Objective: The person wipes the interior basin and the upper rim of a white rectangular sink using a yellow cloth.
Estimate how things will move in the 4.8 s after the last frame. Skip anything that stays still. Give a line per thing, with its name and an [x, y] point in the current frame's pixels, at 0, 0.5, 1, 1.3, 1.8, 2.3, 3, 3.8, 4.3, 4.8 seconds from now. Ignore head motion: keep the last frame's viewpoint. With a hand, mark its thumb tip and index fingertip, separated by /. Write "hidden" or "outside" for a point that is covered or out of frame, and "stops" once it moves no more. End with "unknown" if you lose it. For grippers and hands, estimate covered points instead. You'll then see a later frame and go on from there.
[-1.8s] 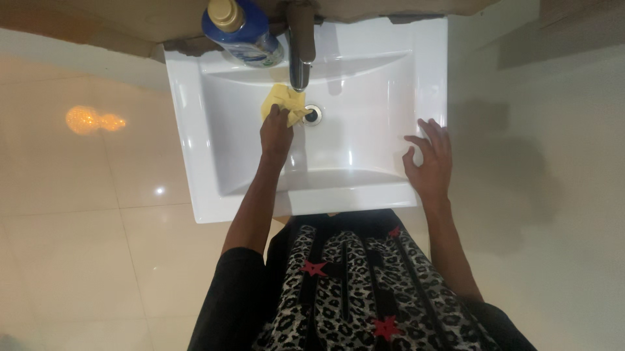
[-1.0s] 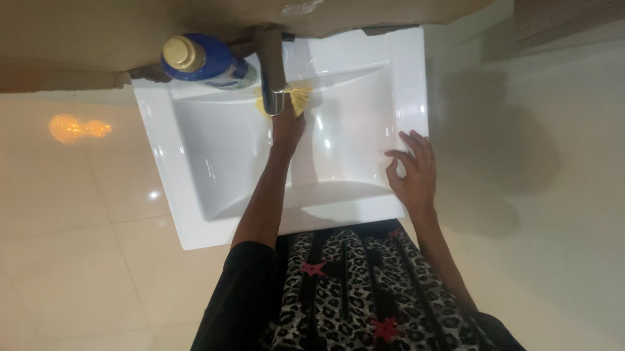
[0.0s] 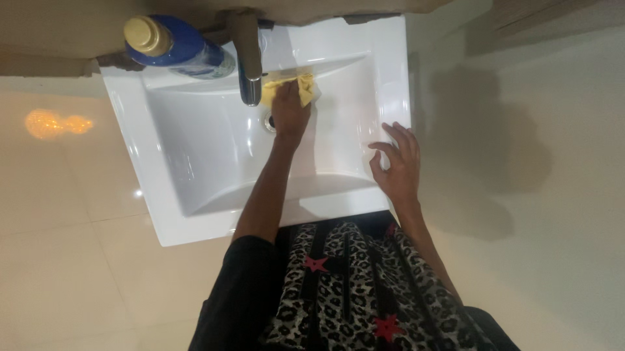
yellow cloth: [292, 88] [287, 87] [314, 81] [335, 75] [364, 55] [346, 57] [371, 67] [384, 137] [376, 164] [344, 164]
left hand: [307, 102]/[295, 81] [302, 101]/[293, 83] [330, 92]/[322, 79] [348, 84]/[340, 72] [364, 65]/[362, 47] [341, 77]/[343, 43] [365, 92]/[372, 61] [381, 156]/[388, 133] [374, 175]/[382, 159] [339, 176]/[338, 160]
right hand: [378, 153]/[374, 147] [376, 153]/[372, 149] [375, 153]/[370, 148] [376, 153]/[371, 148] [377, 152]/[373, 146] [377, 150]/[373, 145] [389, 146]/[382, 132] [416, 149]/[410, 127] [412, 144]/[406, 127] [403, 157]/[394, 135]

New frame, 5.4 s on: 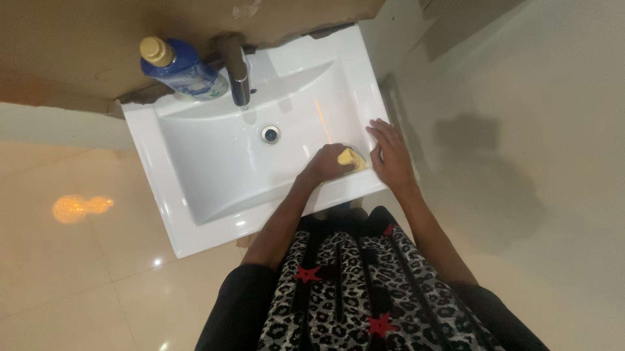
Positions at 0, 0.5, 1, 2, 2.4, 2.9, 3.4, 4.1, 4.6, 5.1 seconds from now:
yellow cloth: [350, 159] [340, 163] [284, 175] [345, 161] [345, 165] [354, 161] [352, 152] [348, 151] [354, 157] [336, 158]
left hand: [353, 167]/[349, 152] [340, 169]/[335, 161] [289, 185]/[280, 175] [351, 169]/[346, 159] [352, 169]/[344, 160] [359, 165]/[353, 157] [360, 156]/[353, 151] [353, 155]/[348, 148] [356, 164]/[351, 154] [339, 160]/[331, 152]

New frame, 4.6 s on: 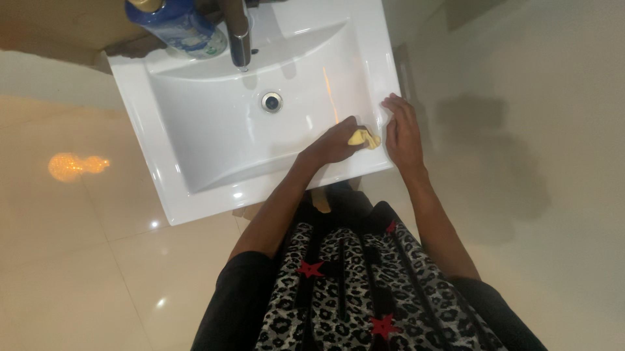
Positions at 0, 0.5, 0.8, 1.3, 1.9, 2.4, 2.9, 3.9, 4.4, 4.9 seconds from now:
yellow cloth: [363, 137] [342, 137] [305, 146] [249, 157] [244, 130] [265, 154] [266, 158] [273, 154] [341, 140] [358, 143]
left hand: [365, 145]/[360, 134] [345, 140]/[338, 130] [307, 144]/[300, 139] [245, 153]/[239, 149] [230, 138]/[237, 123] [264, 159]/[254, 156] [274, 153]/[258, 138] [281, 153]/[276, 148] [351, 145]/[343, 134] [357, 153]/[360, 137]

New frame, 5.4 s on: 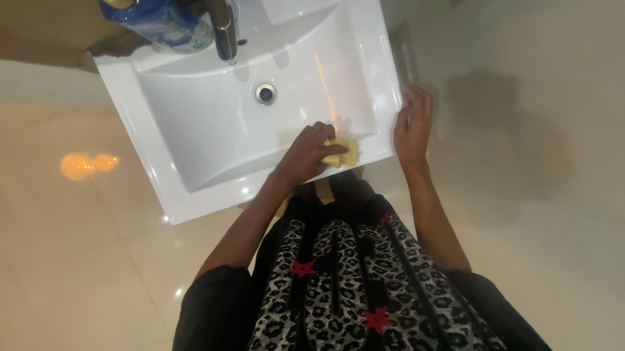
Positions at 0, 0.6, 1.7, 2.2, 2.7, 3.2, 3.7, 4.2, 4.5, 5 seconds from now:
yellow cloth: [341, 152] [369, 118] [355, 90] [337, 34] [342, 59] [358, 68] [337, 35] [301, 53] [320, 46] [328, 42]
left hand: [328, 163]/[345, 151] [362, 130]/[371, 112] [359, 95]/[349, 83] [341, 39]/[327, 26] [354, 70]/[337, 45] [359, 91]/[359, 55] [338, 54]/[330, 26] [307, 58]/[294, 49] [322, 48]/[315, 37] [328, 50]/[326, 32]
right hand: [408, 106]/[404, 88] [410, 111]/[404, 96] [397, 116]/[389, 102] [394, 116]/[387, 103] [393, 113]/[390, 100] [395, 113]/[392, 100] [395, 114]/[392, 101] stops

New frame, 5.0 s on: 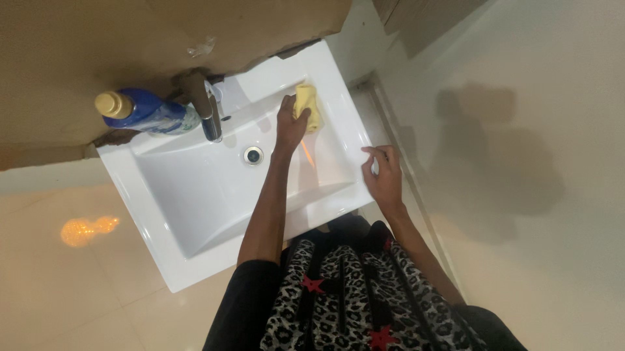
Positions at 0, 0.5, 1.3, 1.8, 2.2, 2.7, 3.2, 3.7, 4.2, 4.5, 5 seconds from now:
yellow cloth: [307, 104] [315, 87] [337, 61] [356, 114] [351, 87] [337, 54] [354, 93] [361, 119] [364, 133] [370, 153] [363, 184]
left hand: [307, 111]/[304, 96] [317, 101]/[312, 77] [326, 81]/[336, 59] [352, 134]/[359, 118] [343, 104]/[355, 86] [336, 72]/[331, 42] [354, 106]/[354, 84] [361, 138]/[362, 115] [362, 152]/[366, 130] [365, 170]/[371, 147] [358, 204]/[368, 184]
right hand: [369, 160]/[365, 149] [371, 159]/[367, 149] [369, 160]/[368, 148] [372, 158]/[368, 146] [371, 157]/[367, 146] [371, 156]/[369, 146] [371, 157]/[372, 150] [385, 158]/[383, 151] [390, 156]/[387, 151] [401, 141]/[392, 135] [383, 144]/[376, 134]

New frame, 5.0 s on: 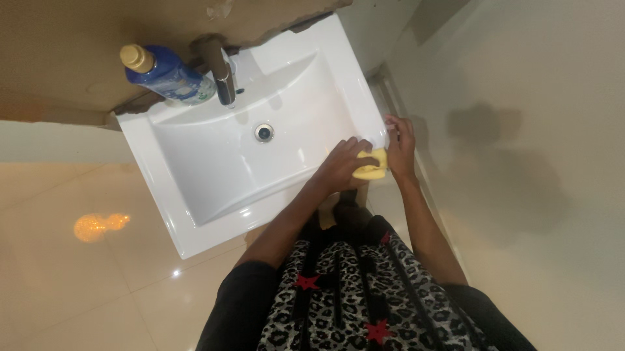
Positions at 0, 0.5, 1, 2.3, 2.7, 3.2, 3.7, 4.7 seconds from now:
yellow cloth: [371, 165] [340, 179] [330, 184] [309, 162] [316, 164] [335, 157] [351, 162] [284, 176]
left hand: [366, 185]/[376, 165] [333, 197]/[343, 182] [322, 199]/[335, 185] [308, 170]/[305, 156] [316, 167]/[314, 156] [335, 162]/[334, 152] [343, 173]/[355, 165] [282, 182]/[281, 172]
right hand: [392, 126]/[385, 116] [392, 127]/[388, 118] [395, 126]/[387, 120] [392, 124]/[390, 117] [385, 133]/[382, 127] [379, 133]/[375, 129] [375, 131]/[372, 124] [336, 154]/[330, 155]

